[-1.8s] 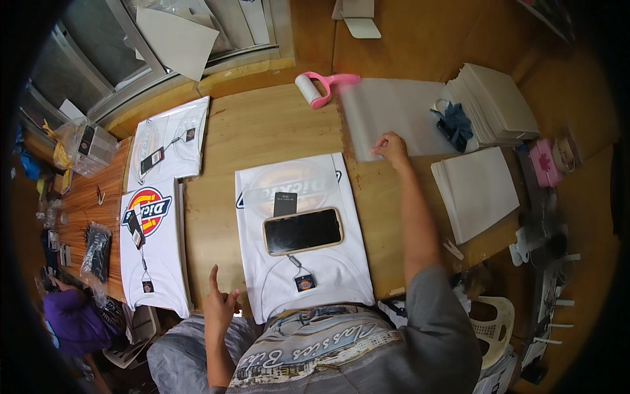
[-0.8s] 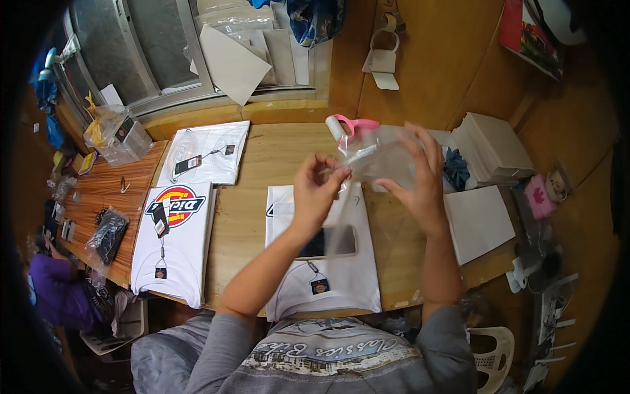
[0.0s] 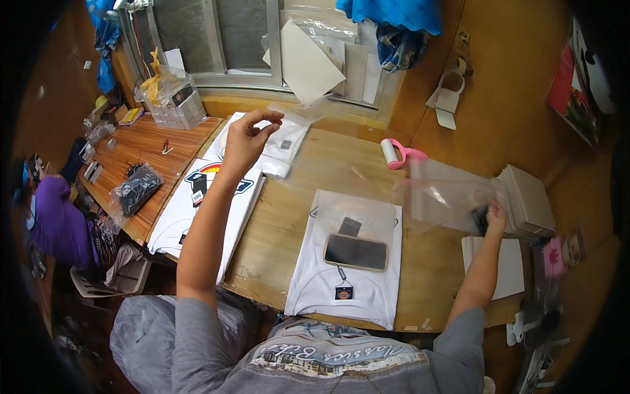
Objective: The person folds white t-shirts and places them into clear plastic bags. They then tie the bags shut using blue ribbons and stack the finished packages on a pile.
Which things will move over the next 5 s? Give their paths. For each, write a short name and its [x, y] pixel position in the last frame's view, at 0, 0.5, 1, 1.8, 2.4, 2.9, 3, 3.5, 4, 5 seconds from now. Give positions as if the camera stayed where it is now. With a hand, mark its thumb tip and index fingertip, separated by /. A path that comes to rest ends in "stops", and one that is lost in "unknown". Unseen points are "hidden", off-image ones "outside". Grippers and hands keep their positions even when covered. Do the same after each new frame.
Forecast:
clear plastic bag: [310, 158] [321, 137] [283, 140] [364, 150] [362, 161] [365, 176] [363, 181] [360, 183] [360, 183] [349, 261]
black smartphone: [355, 252] [355, 252] [355, 252] [355, 252] [355, 252] [355, 252] [355, 252] [412, 257] [444, 274] [444, 274]
left hand: [277, 126]/[279, 117] [325, 111]/[342, 83] [264, 94]/[314, 59] [320, 165]/[318, 162] [315, 188]/[313, 187] [311, 214]/[310, 212] [307, 224]/[306, 222] [305, 237]/[298, 227] [303, 272]/[295, 253] [280, 320]/[278, 320]
right hand: [496, 198]/[495, 195] [372, 125]/[378, 86] [359, 170]/[324, 169] [416, 189]/[415, 184] [404, 205]/[407, 204] [406, 236]/[409, 232] [401, 248]/[408, 240] [406, 274]/[422, 254] [397, 283]/[407, 272] [392, 339]/[392, 338]

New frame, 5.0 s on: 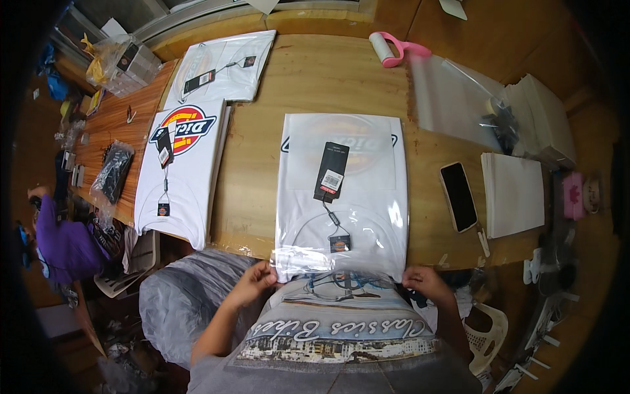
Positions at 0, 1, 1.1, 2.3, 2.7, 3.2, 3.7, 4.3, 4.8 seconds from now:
folded white t-shirt: [342, 192] [353, 177] [354, 155] [341, 134] [341, 134] [341, 134] [341, 137] [338, 140] [336, 145]
clear plastic bag: [342, 197] [355, 180] [357, 158] [334, 142] [339, 141] [343, 144] [342, 141] [338, 140] [336, 145]
left hand: [277, 275]/[275, 274] [367, 88]/[362, 75] [359, 68]/[357, 56] [283, 204]/[276, 185] [287, 208]/[278, 196] [272, 224]/[282, 213] [278, 212]/[274, 207] [270, 193]/[270, 198] [267, 188]/[268, 197]
right hand: [405, 279]/[405, 278] [429, 177]/[432, 156] [439, 157]/[440, 138] [291, 224]/[295, 217] [339, 239]/[345, 237] [462, 244]/[461, 230] [412, 217]/[404, 216] [414, 188]/[411, 190] [407, 209]/[407, 199]

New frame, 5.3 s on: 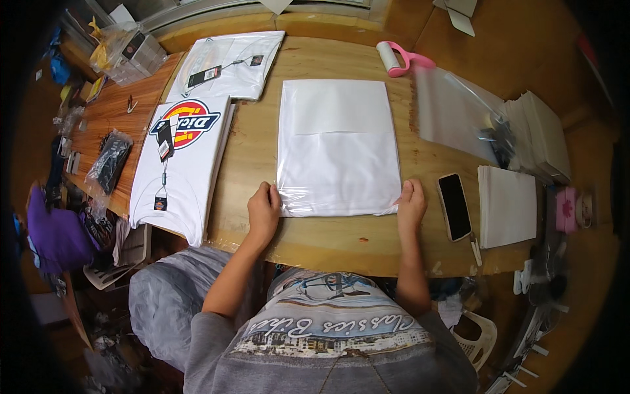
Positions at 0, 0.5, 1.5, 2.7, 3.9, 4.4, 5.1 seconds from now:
folded white t-shirt: [338, 148] [340, 149] [387, 164] [357, 183] [232, 60] stops
folded white t-shirt: [179, 165] [179, 165] [179, 165] [179, 165] [186, 165] [182, 170] [357, 182]
clear plastic bag: [338, 148] [340, 149] [387, 164] [357, 183] [232, 60] stops
left hand: [274, 187]/[271, 196] [268, 197]/[263, 190] [272, 142]/[253, 140] [310, 181]/[291, 172] [148, 210]/[139, 207] [143, 207]/[135, 201] [292, 250]/[286, 248]
right hand: [406, 182]/[404, 185] [413, 184]/[413, 177] [504, 158]/[527, 147] [379, 139]/[373, 125] [230, 99]/[233, 91] [206, 208]/[207, 193] [404, 246]/[402, 219]

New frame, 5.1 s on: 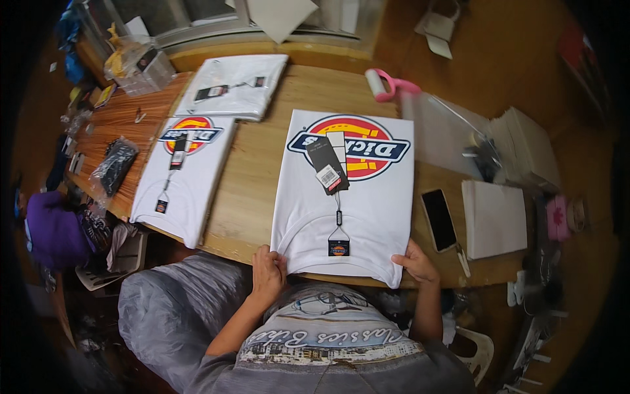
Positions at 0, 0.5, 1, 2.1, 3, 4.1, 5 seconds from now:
folded white t-shirt: [345, 197] [353, 212] stops
white tissue paper sheet: hidden [497, 221] [498, 221] hidden [503, 225] [450, 151] [362, 145]
black hang tags: [328, 164] [328, 164] [336, 175] [366, 174] [367, 179] [375, 209] [338, 186]
left hand: [281, 258]/[275, 255] [325, 215]/[314, 200] [353, 205]/[347, 173] [361, 200]/[354, 165] [360, 204]/[354, 170] [362, 220]/[359, 215] [321, 190]/[322, 169]
right hand: [390, 258]/[389, 233] [480, 227]/[482, 227] [471, 220]/[479, 219] [477, 185]/[480, 177] [475, 189]/[479, 185] [407, 182]/[408, 172] [388, 214]/[386, 194]

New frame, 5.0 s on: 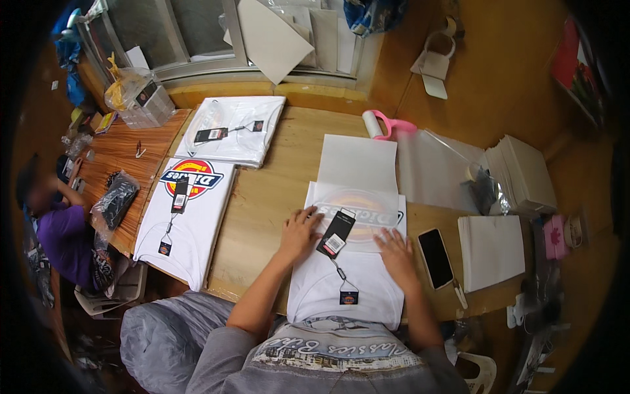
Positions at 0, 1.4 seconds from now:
left hand: [319, 236]/[320, 216] [337, 195]/[338, 186]
right hand: [384, 254]/[382, 236] [372, 202]/[371, 191]

